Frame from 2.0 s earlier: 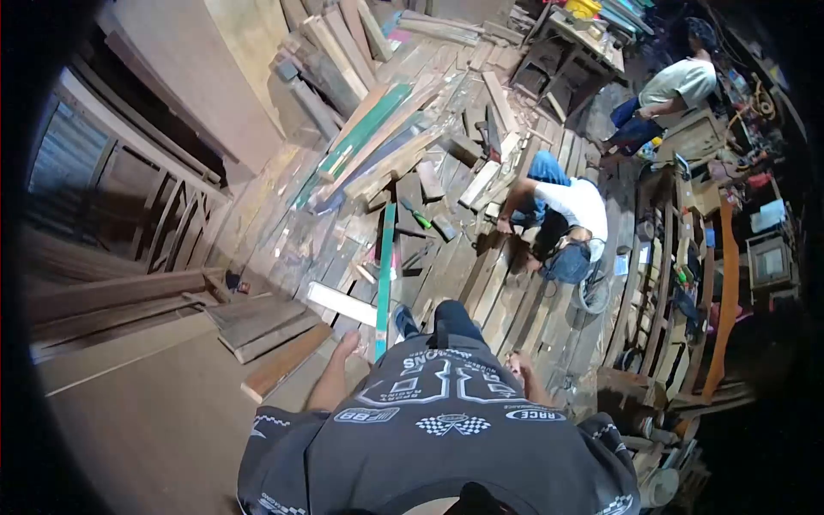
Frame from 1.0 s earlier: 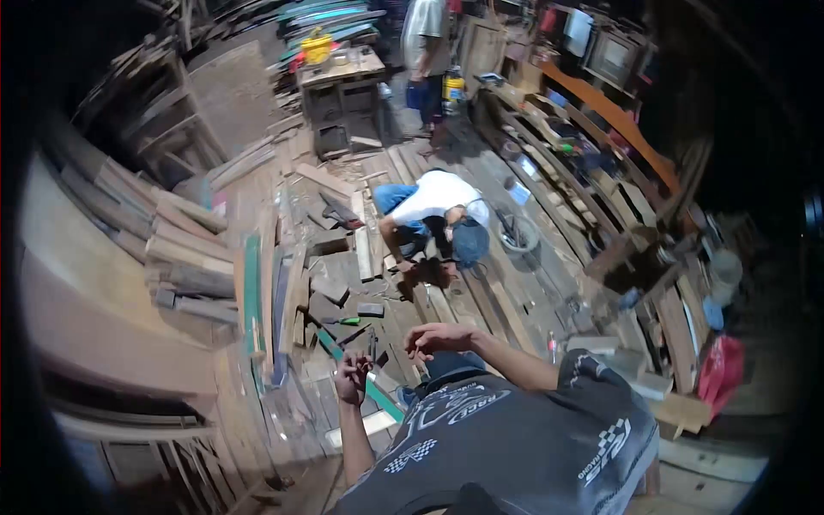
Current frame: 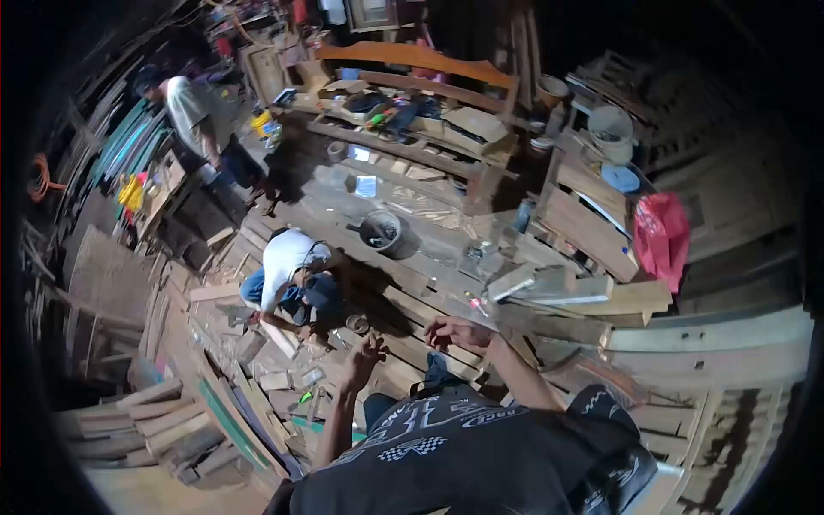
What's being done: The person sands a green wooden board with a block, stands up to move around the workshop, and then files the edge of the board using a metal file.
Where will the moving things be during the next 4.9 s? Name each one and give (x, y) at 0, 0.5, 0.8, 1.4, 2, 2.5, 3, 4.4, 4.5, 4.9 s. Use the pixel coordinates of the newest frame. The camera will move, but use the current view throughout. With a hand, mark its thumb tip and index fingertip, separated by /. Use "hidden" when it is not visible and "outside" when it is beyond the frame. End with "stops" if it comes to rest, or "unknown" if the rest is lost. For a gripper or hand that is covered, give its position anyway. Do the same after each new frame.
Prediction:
left hand: (365, 349)/(372, 350) (428, 312)/(430, 312) (447, 304)/(447, 303) (415, 302)/(418, 313) (413, 340)/(416, 347) (371, 372)/(379, 375) (348, 470)/(348, 470) (337, 501)/(337, 501) (330, 501)/(330, 500) (297, 495)/(302, 494)
right hand: (439, 333)/(427, 335) (504, 334)/(494, 334) (514, 339)/(506, 339) (504, 354)/(495, 357) (505, 373)/(497, 376) (502, 388)/(500, 394) (442, 327)/(445, 333) (291, 391)/(298, 389) stops

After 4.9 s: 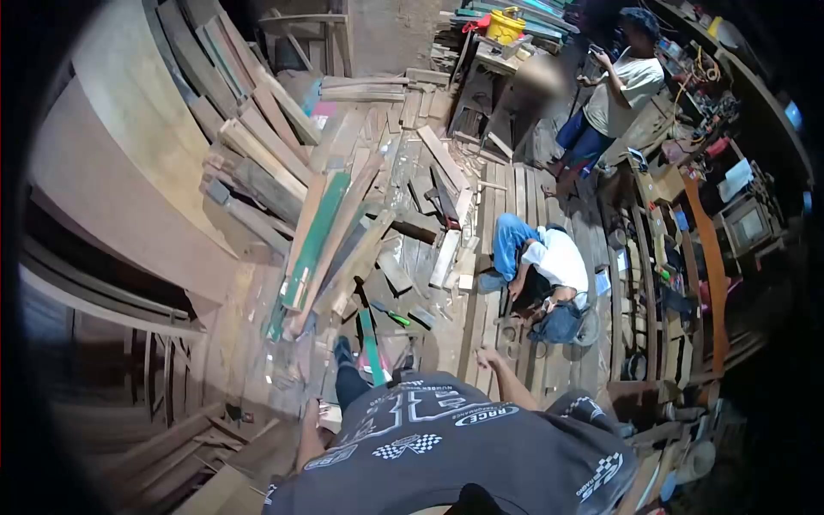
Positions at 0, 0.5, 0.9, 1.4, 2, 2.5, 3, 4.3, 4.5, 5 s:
left hand: (317, 394)/(322, 399) (280, 373)/(283, 378) (264, 374)/(274, 378) (265, 398)/(273, 399) (273, 412)/(276, 413) (263, 404)/(267, 407) (254, 387)/(260, 390) (278, 298)/(292, 313) (274, 293)/(292, 309) (278, 286)/(300, 303)
right hand: (473, 349)/(472, 351) (434, 348)/(433, 352) (402, 327)/(399, 339) (377, 318)/(382, 323) (363, 305)/(369, 311) (375, 314)/(377, 316) (381, 318)/(380, 323) (285, 309)/(287, 302) (288, 311)/(293, 304) (293, 305)/(297, 299)

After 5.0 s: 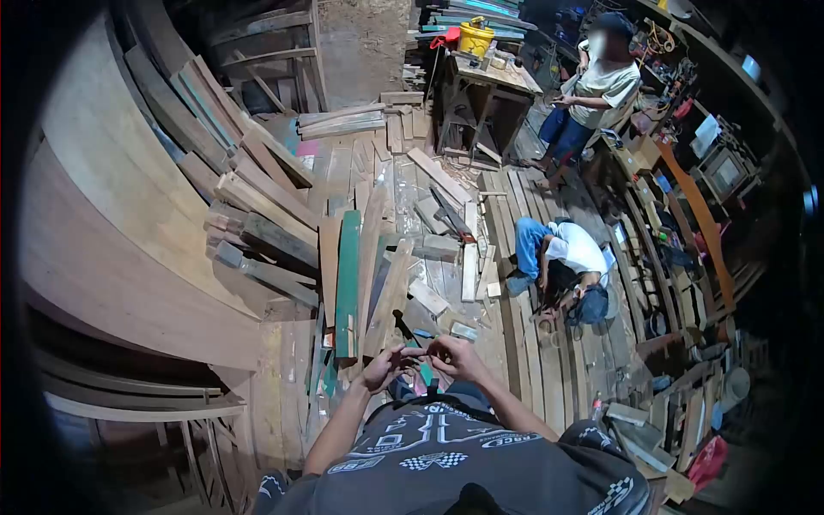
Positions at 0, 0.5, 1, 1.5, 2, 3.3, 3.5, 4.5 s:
left hand: (401, 345)/(425, 354) (405, 341)/(428, 350) (409, 346)/(433, 355) (415, 353)/(435, 365) (418, 345)/(438, 356) (417, 348)/(439, 357) (418, 349)/(439, 358) (412, 357)/(433, 362)

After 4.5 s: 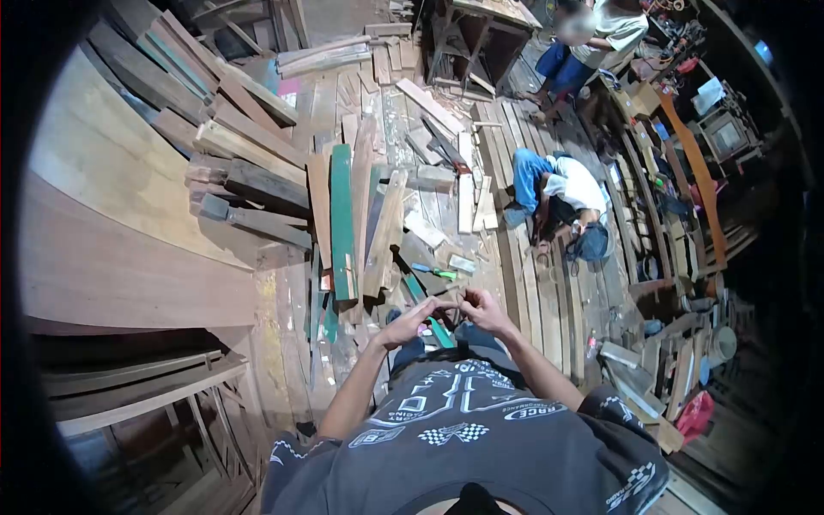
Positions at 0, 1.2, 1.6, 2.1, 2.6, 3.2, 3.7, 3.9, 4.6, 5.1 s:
left hand: (434, 302)/(454, 306) (464, 301)/(478, 303) (473, 299)/(484, 298) (472, 294)/(482, 296) (441, 279)/(441, 285) (384, 314)/(388, 314) (490, 362)/(489, 363) (491, 366)/(491, 368) (434, 340)/(436, 342) (441, 340)/(440, 341)
right hand: (457, 302)/(461, 308) (477, 301)/(480, 305) (484, 295)/(485, 299) (483, 289)/(483, 294) (501, 295)/(501, 298) (541, 289)/(539, 294) (553, 309)/(553, 312) (548, 318)/(550, 322) (512, 309)/(508, 301) (515, 309)/(511, 301)

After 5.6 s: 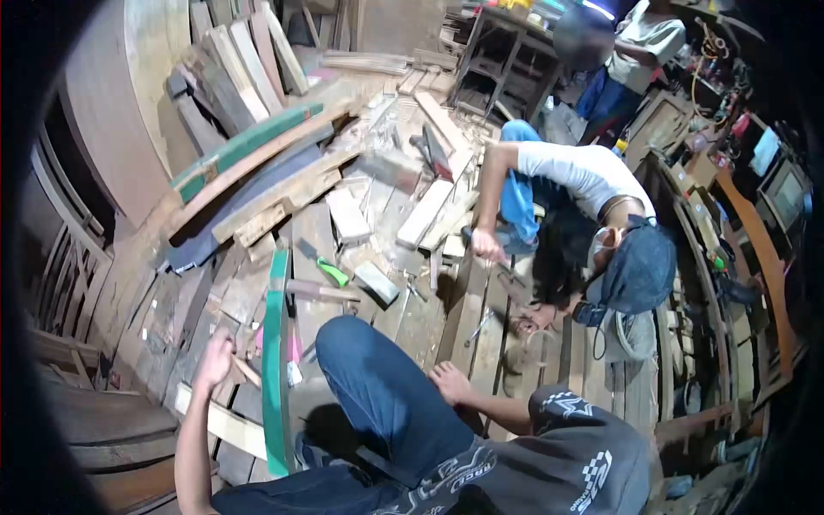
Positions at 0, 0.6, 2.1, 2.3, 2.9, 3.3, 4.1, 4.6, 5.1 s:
left hand: (226, 344)/(227, 345) (246, 390)/(248, 389) (252, 405)/(252, 409) (247, 401)/(247, 405) (238, 411)/(236, 407) (246, 415)/(243, 412) (243, 432)/(239, 426) (247, 427)/(243, 421) (243, 424)/(236, 422)
right hand: (431, 391)/(434, 375) (433, 391)/(434, 379) (447, 389)/(450, 375) (540, 424)/(549, 429) (624, 360)/(623, 367) (516, 362)/(505, 355) (484, 221)/(473, 222) (498, 234)/(491, 231) (474, 213)/(465, 212)

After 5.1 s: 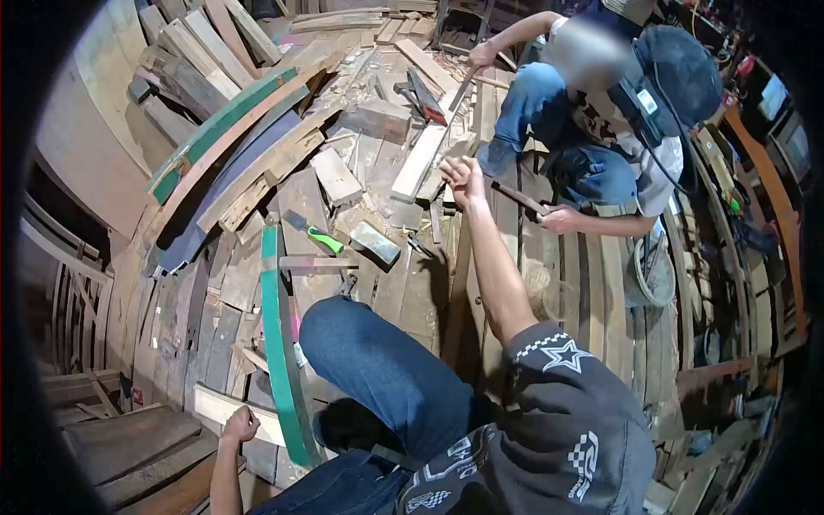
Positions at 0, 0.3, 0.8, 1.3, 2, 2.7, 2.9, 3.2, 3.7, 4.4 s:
metal file with black and red handle: (462, 89) (462, 89) (462, 89) (462, 89) (462, 89) (398, 226) (403, 216) (410, 211) (349, 235) (281, 390)
left hand: (256, 418)/(249, 417) (256, 416)/(251, 414) (254, 418)/(250, 418) (255, 418)/(253, 420) (262, 418)/(260, 422) (254, 427)/(254, 430) (256, 436)/(255, 440) (252, 435)/(247, 437) (243, 424)/(240, 424) (295, 422)/(284, 416)
right hand: (469, 156)/(459, 156) (453, 167)/(444, 166) (458, 164)/(445, 168) (437, 188)/(431, 191) (652, 246)/(649, 245) (390, 239)/(402, 247) (387, 227)/(406, 226) (395, 219)/(406, 223) (346, 266)/(347, 265) (296, 366)/(277, 356)

